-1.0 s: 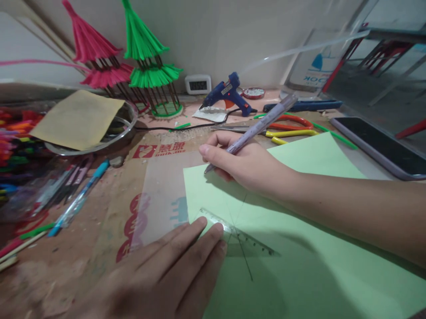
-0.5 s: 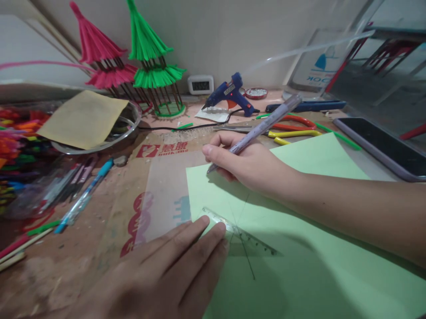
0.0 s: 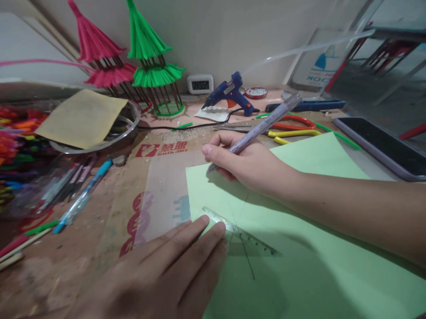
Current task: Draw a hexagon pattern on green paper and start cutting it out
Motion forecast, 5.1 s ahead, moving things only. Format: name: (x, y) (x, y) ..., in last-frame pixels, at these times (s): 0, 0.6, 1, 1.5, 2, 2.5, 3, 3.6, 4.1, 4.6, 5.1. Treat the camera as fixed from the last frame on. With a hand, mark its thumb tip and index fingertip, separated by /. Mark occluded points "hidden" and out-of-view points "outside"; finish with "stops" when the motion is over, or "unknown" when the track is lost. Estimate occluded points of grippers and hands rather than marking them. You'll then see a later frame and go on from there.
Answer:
lavender pen: (254, 134) (255, 133) (252, 159) (247, 169) (250, 171) (253, 175) (258, 159) (247, 170) (247, 170) (244, 171) (244, 169)
left hand: (191, 273)/(226, 240) (182, 272)/(230, 240) (195, 268)/(223, 244) (209, 270)/(227, 243) (211, 270)/(227, 245) (212, 272)/(228, 245) (209, 269)/(228, 242) stops
right hand: (197, 152)/(215, 162) (198, 151)/(214, 163) (191, 192)/(220, 197) (190, 200)/(216, 203) (189, 201)/(214, 205) (191, 204)/(217, 206) (192, 195)/(217, 200) (191, 201)/(214, 204) stops

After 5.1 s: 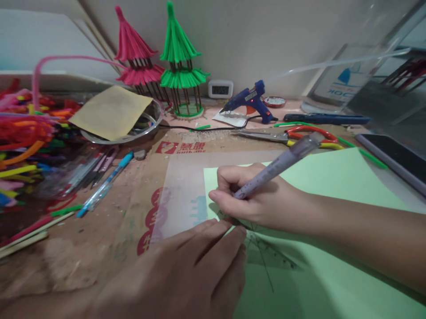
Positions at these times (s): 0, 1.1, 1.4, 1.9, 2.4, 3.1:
lavender pen: (269, 174) (347, 122) (333, 168) (273, 171) (279, 171) (279, 172)
left hand: (227, 269)/(241, 245) (224, 262)/(239, 258) (229, 260)/(242, 257) (237, 272)/(245, 250) (237, 271)/(249, 254) (237, 267)/(247, 253)
right hand: (211, 197)/(235, 204) (227, 190)/(244, 190) (238, 195)/(251, 196) (217, 192)/(242, 200) (218, 192)/(240, 200) (217, 194)/(239, 200)

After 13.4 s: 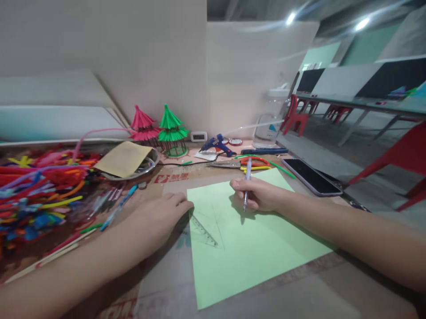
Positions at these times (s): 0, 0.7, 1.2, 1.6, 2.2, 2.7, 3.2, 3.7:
lavender pen: (247, 186) (250, 195) (237, 193) (252, 198) (229, 195) (229, 192) (224, 193) (230, 195)
clear triangle ruler: (199, 232) (198, 225) (185, 208) (216, 215) (212, 213) (208, 211) (208, 211) (220, 222)
light green paper sheet: (250, 230) (250, 230) (250, 240) (271, 245) (254, 228) (242, 221) (240, 220) (256, 240)
left hand: (176, 214)/(190, 212) (192, 231)/(184, 220) (188, 198)/(186, 194) (214, 225)/(217, 210) (219, 230)/(219, 212) (202, 193)/(200, 178) (204, 185)/(201, 172) (218, 249)/(215, 245)
right hand: (231, 186)/(241, 196) (224, 191)/(225, 190) (234, 195)/(235, 190) (252, 196)/(246, 198) (220, 188)/(224, 185) (223, 185)/(222, 182) (220, 188)/(217, 181) (220, 185)/(224, 185)

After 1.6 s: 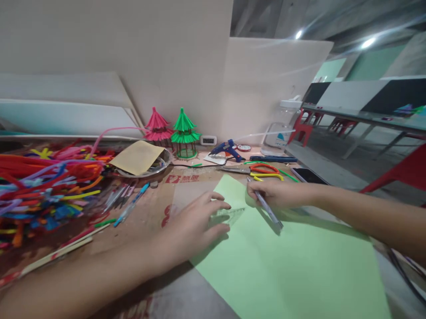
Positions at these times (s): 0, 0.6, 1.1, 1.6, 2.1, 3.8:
lavender pen: (264, 203) (240, 198) (239, 195) (234, 196) (242, 198) (318, 180)
clear triangle ruler: (226, 218) (222, 215) (218, 213) (218, 213) (229, 225) (224, 213)
light green paper sheet: (283, 253) (263, 230) (254, 222) (253, 222) (262, 229) (262, 229)
smartphone in lavender case: (310, 177) (310, 177) (310, 177) (310, 177) (310, 177) (310, 166)
left hand: (226, 227)/(229, 213) (230, 232)/(230, 215) (213, 195)/(211, 180) (216, 186)/(213, 174) (230, 252)/(226, 248) (232, 244)/(230, 232)
right hand: (263, 202)/(258, 203) (232, 191)/(235, 188) (233, 189)/(232, 185) (231, 191)/(228, 183) (231, 188)/(235, 189) (309, 184)/(318, 174)

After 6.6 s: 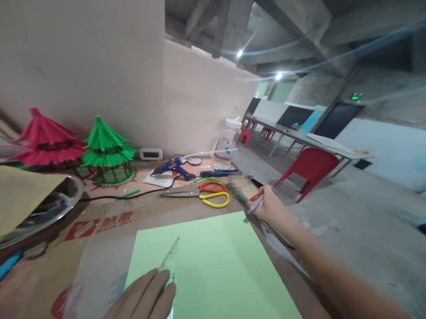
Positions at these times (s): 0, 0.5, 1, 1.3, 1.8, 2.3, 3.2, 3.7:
lavender pen: (256, 204) (256, 206) (232, 196) (231, 190) (191, 230) (182, 232) (185, 238) (183, 229)
smartphone in lavender case: (245, 189) (246, 191) (253, 200) stops
long green pipe cleaner: (223, 184) (223, 184) (223, 184) (209, 180) (111, 219) (119, 232) (131, 227) hidden
right hand: (249, 204)/(256, 197) (250, 203)/(258, 199) (222, 194)/(222, 185) (228, 186)/(227, 182) (187, 218)/(187, 217) (186, 221)/(182, 220) (179, 222)/(175, 223) (172, 215)/(174, 210)

